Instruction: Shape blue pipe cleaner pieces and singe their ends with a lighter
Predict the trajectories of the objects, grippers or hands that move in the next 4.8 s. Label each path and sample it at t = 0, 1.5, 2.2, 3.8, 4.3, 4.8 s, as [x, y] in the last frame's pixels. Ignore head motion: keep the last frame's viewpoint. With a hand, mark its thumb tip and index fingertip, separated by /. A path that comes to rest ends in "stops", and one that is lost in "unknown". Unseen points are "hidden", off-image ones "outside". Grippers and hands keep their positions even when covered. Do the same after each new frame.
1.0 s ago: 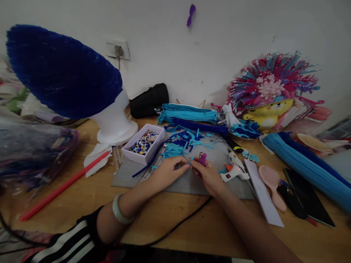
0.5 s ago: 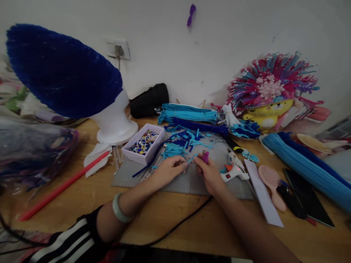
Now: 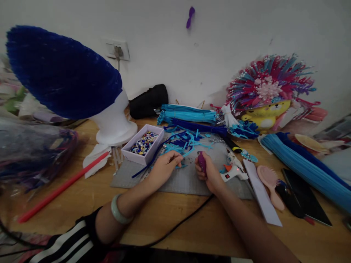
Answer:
purple lighter: [202, 162] [203, 163] [204, 163] [201, 164] [201, 164] [207, 156]
left hand: [181, 157]/[180, 164] [184, 161]/[182, 169] [185, 163]/[184, 171] [182, 156]/[182, 166] [183, 157]/[183, 167] [183, 154]/[183, 163]
right hand: [199, 150]/[196, 162] [200, 151]/[204, 168] [200, 150]/[204, 169] [197, 152]/[201, 170] [197, 153]/[200, 169] [200, 151]/[195, 162]

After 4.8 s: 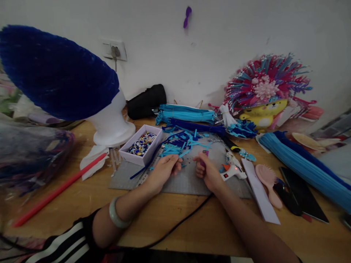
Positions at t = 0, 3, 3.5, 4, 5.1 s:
light blue pipe cleaner piece: [186, 157] [186, 160] [186, 160] [185, 158] [171, 153]
left hand: [181, 154]/[181, 163] [181, 163]/[180, 167] [181, 162]/[180, 167] [179, 161]/[178, 165] [169, 153]/[176, 149]

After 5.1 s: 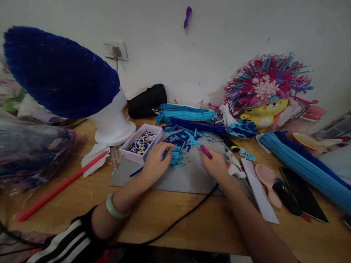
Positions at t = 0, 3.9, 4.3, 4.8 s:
purple lighter: [206, 152] hidden [202, 156] [198, 159]
light blue pipe cleaner piece: [197, 145] [187, 159] stops
left hand: [169, 151]/[176, 148] [183, 161]/[182, 169] [181, 155]/[182, 165] [188, 160]/[185, 171]

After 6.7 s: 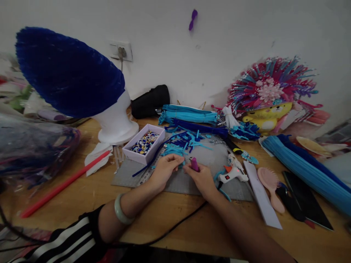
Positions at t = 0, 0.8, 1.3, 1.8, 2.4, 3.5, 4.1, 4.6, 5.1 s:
purple lighter: [194, 164] [204, 156] [202, 156] [203, 157] [203, 156] [206, 155] [205, 155] [208, 160] [203, 163]
light blue pipe cleaner piece: [184, 162] [187, 154] [186, 160] [188, 161] [188, 158] [189, 157] [189, 159] [187, 153] [190, 155]
left hand: [187, 158]/[181, 165] [186, 158]/[182, 155] [184, 163]/[184, 166] [183, 160]/[181, 166] [183, 157]/[179, 163] [184, 157]/[180, 163] [186, 157]/[180, 165] [182, 154]/[178, 162] [185, 156]/[180, 164]
right hand: [184, 167]/[185, 172] [192, 157]/[195, 164] [191, 159]/[195, 166] [192, 157]/[196, 165] [193, 157]/[196, 165] [195, 156]/[199, 163] [194, 157]/[198, 162] [208, 146]/[204, 164] [201, 151]/[202, 168]

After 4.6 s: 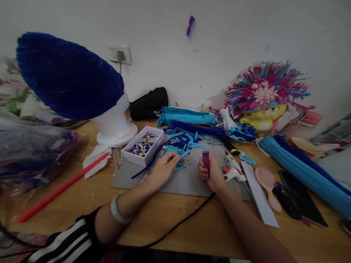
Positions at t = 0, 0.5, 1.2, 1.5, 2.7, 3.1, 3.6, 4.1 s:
purple lighter: [206, 161] [202, 164] [202, 164] [202, 164] [204, 152] [206, 156] [198, 163] [203, 156]
light blue pipe cleaner piece: [185, 154] [188, 157] [191, 160] [190, 159] [174, 154] hidden hidden hidden
light blue pipe cleaner piece: hidden hidden hidden hidden hidden [199, 150] [184, 163] [181, 156]
left hand: [181, 156]/[176, 164] [183, 158]/[179, 166] [184, 160]/[181, 167] [184, 160]/[181, 167] [168, 157]/[168, 157] [168, 157]/[170, 154] [180, 161]/[183, 163] [176, 157]/[177, 161]
right hand: [206, 147]/[202, 165] [199, 152]/[201, 169] [201, 153]/[202, 171] [199, 153]/[201, 170] [203, 155]/[200, 155] [205, 158]/[202, 162] [190, 166]/[188, 169] [197, 150]/[196, 158]

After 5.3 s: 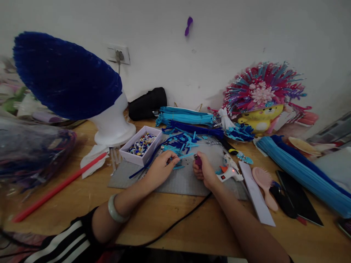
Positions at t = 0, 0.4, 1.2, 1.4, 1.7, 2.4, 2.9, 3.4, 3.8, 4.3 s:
light blue pipe cleaner piece: [185, 156] [186, 157] [187, 157] [186, 157] [187, 157] [185, 157] [181, 158] [181, 163] [184, 160] [182, 156]
right hand: [195, 151]/[198, 167] [196, 154]/[198, 167] [195, 152]/[198, 168] [194, 152]/[197, 168] [196, 151]/[199, 167] [183, 160]/[186, 166] [183, 163]/[185, 164] [184, 164]/[185, 165] [191, 153]/[190, 163] [196, 149]/[197, 168]

